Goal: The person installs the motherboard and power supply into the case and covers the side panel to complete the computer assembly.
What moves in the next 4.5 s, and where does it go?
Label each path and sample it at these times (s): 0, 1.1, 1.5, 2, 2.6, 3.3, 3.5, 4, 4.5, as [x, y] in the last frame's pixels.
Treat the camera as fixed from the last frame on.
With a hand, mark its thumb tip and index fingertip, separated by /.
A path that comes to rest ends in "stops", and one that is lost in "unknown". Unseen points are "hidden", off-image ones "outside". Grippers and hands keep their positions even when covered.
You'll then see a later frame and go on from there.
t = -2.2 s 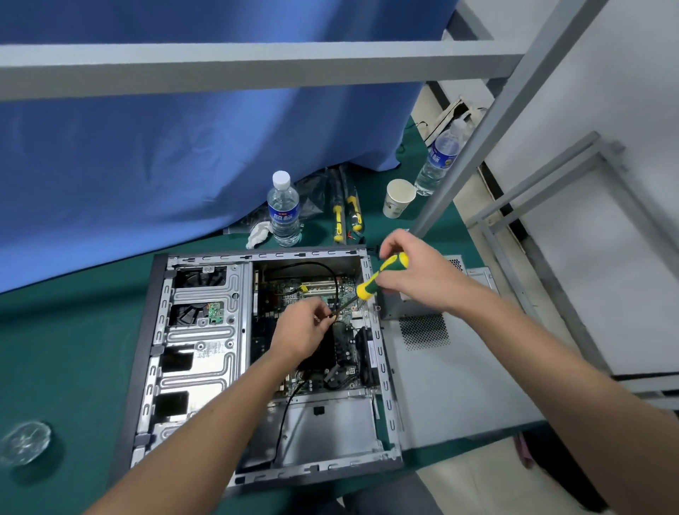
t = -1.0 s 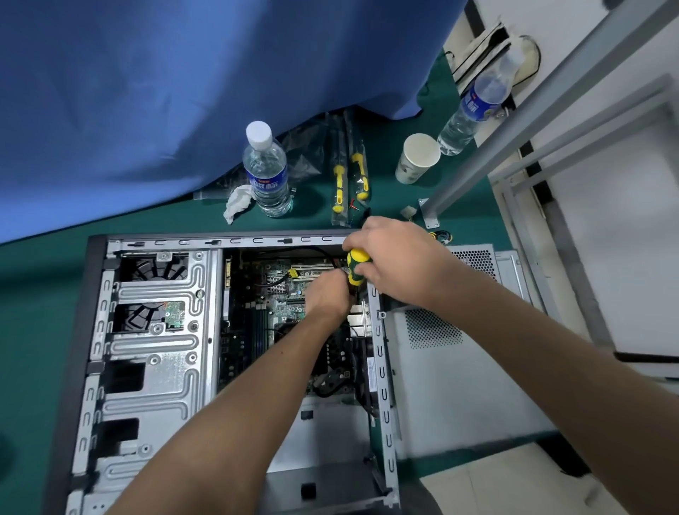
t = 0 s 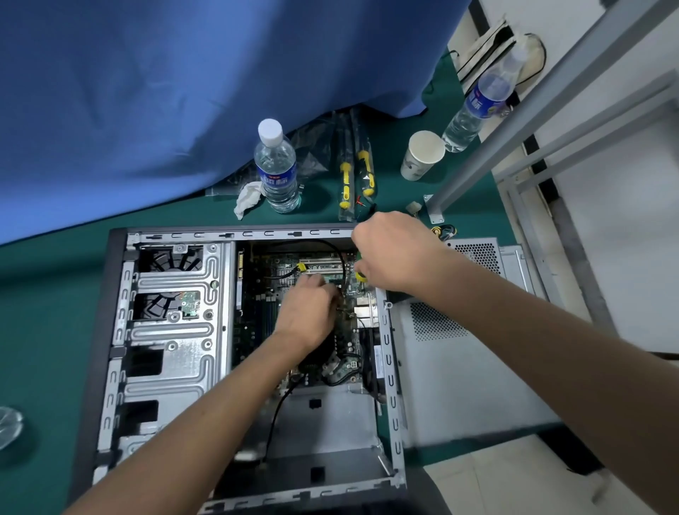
left hand: [330, 302]/[334, 295] [224, 304]/[208, 269] stops
right hand: [363, 252]/[375, 252] [343, 253]/[358, 245] [350, 256]/[357, 255] [352, 257]/[361, 249] [365, 258]/[351, 248] [357, 262]/[352, 247] [354, 263]/[342, 250] [342, 258]/[352, 254] [337, 257]/[359, 254]

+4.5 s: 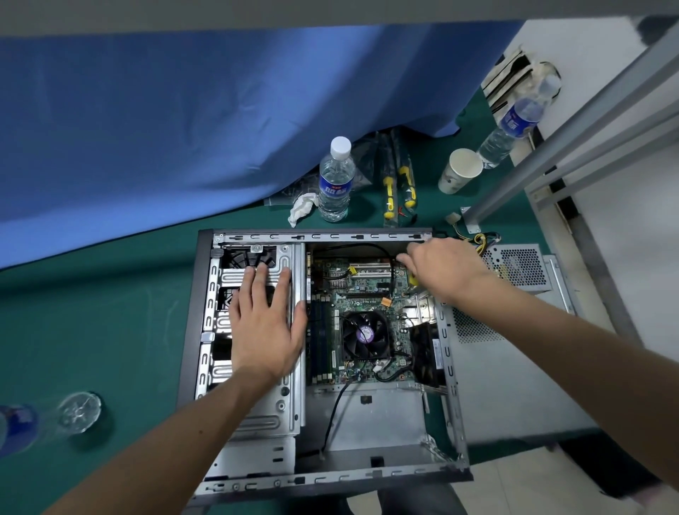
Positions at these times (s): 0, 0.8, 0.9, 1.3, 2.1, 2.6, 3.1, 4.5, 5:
yellow and green screwdriver: [413, 280] hidden hidden hidden [407, 281] [411, 278] hidden [436, 283] [512, 356]
left hand: [298, 300]/[280, 268] [298, 299]/[281, 268] [297, 299]/[280, 269] [298, 299]/[281, 267] [298, 299]/[281, 267] [298, 300]/[281, 268] [298, 299]/[281, 268] [300, 299]/[283, 270] [320, 335]/[290, 298]
right hand: [399, 257]/[416, 255] [402, 256]/[413, 256] [398, 261]/[414, 253] [401, 264]/[415, 262] [407, 266]/[403, 258] [413, 270]/[408, 258] [401, 258]/[426, 265] [463, 265]/[469, 279] [497, 397]/[490, 386]

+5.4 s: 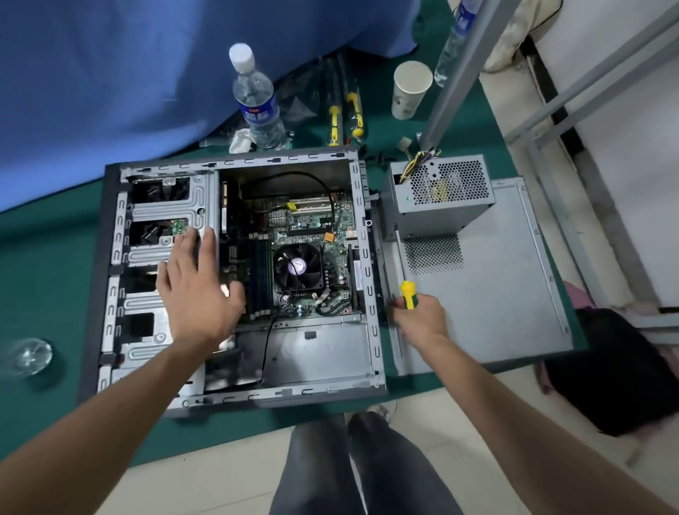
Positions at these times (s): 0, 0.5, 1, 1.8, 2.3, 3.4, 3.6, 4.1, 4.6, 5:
yellow and green screwdriver: [408, 290] [392, 286] [414, 290] [361, 302] [348, 332] [392, 374] [392, 373] [385, 358] [387, 366] [386, 360]
small metal screw: hidden hidden hidden hidden [314, 360] [293, 348] [296, 349] [297, 338] [290, 350] [306, 349]
left hand: [234, 281]/[203, 231] [236, 277]/[203, 231] [237, 276]/[206, 231] [276, 326]/[275, 283] [314, 368]/[323, 359] [295, 353]/[295, 350] [296, 352]/[300, 342] [291, 346]/[295, 336] [290, 358]/[288, 356] [305, 348]/[302, 349]
right hand: [385, 308]/[389, 311] [388, 296]/[386, 306] [394, 305]/[394, 303] [325, 323]/[331, 329] [315, 349]/[324, 363] [387, 381]/[408, 383] [397, 376]/[413, 380] [386, 367]/[402, 361] [381, 376]/[399, 366] [410, 377]/[389, 350]

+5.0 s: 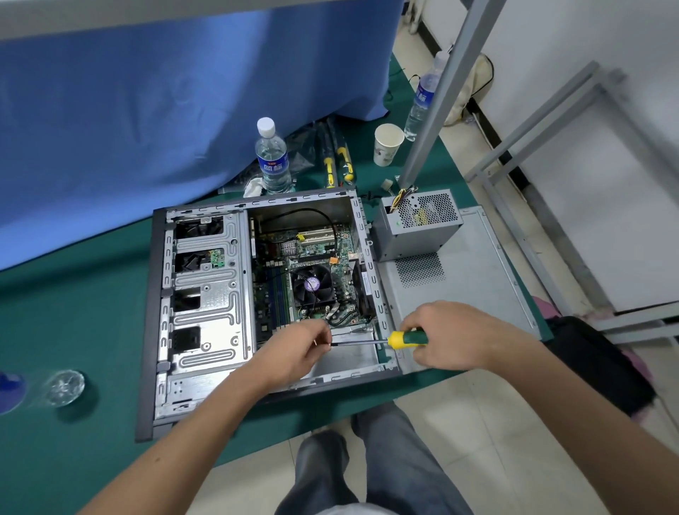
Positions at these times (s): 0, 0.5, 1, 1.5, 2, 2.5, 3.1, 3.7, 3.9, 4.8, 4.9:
yellow and green screwdriver: [398, 340] [370, 304] [363, 288] [351, 299] [351, 294] [354, 304] [348, 307] stops
left hand: [329, 344]/[328, 344] [334, 335]/[338, 330] [350, 338]/[351, 321] [347, 349]/[354, 324] [352, 339]/[356, 320] [315, 319]/[327, 312] [253, 323]/[236, 294] stops
right hand: [418, 348]/[399, 334] [378, 308]/[371, 297] [344, 294]/[349, 295] [332, 288]/[343, 293] [338, 300]/[339, 300] [337, 295]/[355, 290] [351, 295]/[337, 279] [344, 283]/[362, 294] [350, 295]/[334, 284] [342, 294]/[337, 283] [352, 289]/[336, 287]

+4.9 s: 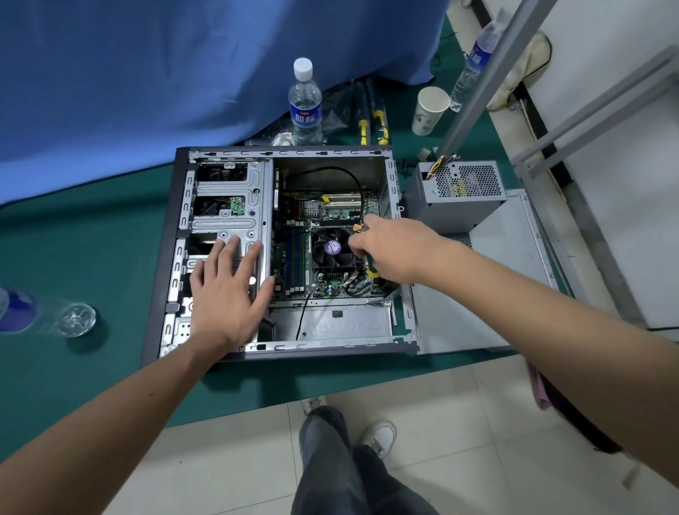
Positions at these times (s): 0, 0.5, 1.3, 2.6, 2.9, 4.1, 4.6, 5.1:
right hand: [378, 252]/[361, 249] [377, 253]/[368, 253] [377, 262]/[360, 249] [360, 261]/[369, 249] [361, 259]/[374, 254] [368, 245]/[380, 252] [380, 270]/[374, 264] [380, 267]/[372, 261]

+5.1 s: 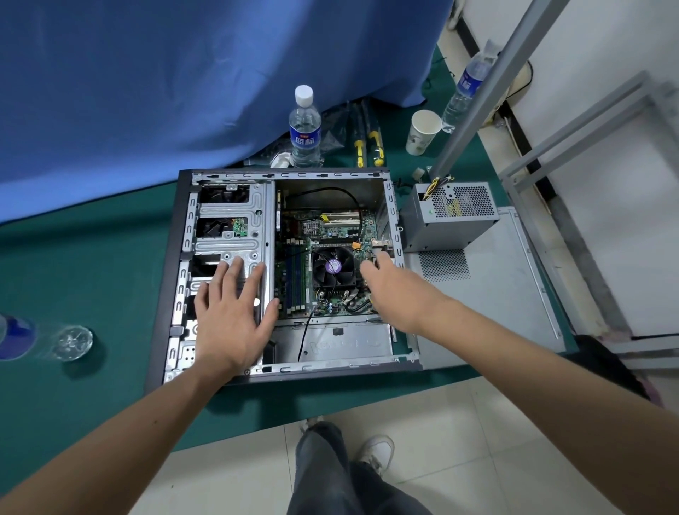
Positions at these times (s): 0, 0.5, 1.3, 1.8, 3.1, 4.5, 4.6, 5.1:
yellow and green screwdriver: hidden hidden [379, 280] [425, 275] [429, 319] [378, 291] [388, 296] [394, 318]
small metal screw: hidden hidden hidden hidden hidden [338, 296] [328, 294] [315, 291]
left hand: [271, 297]/[256, 266] [277, 303]/[271, 272] [295, 321]/[284, 309] [303, 298]/[297, 281] [302, 294]/[303, 285] [335, 302]/[335, 299] [326, 298]/[326, 293] [314, 296]/[316, 289]
right hand: [381, 287]/[374, 281] [376, 276]/[381, 272] [407, 256]/[412, 271] [441, 309]/[429, 294] [416, 321]/[418, 333] [362, 298]/[370, 317] [372, 303]/[388, 321] [386, 322]/[398, 327]

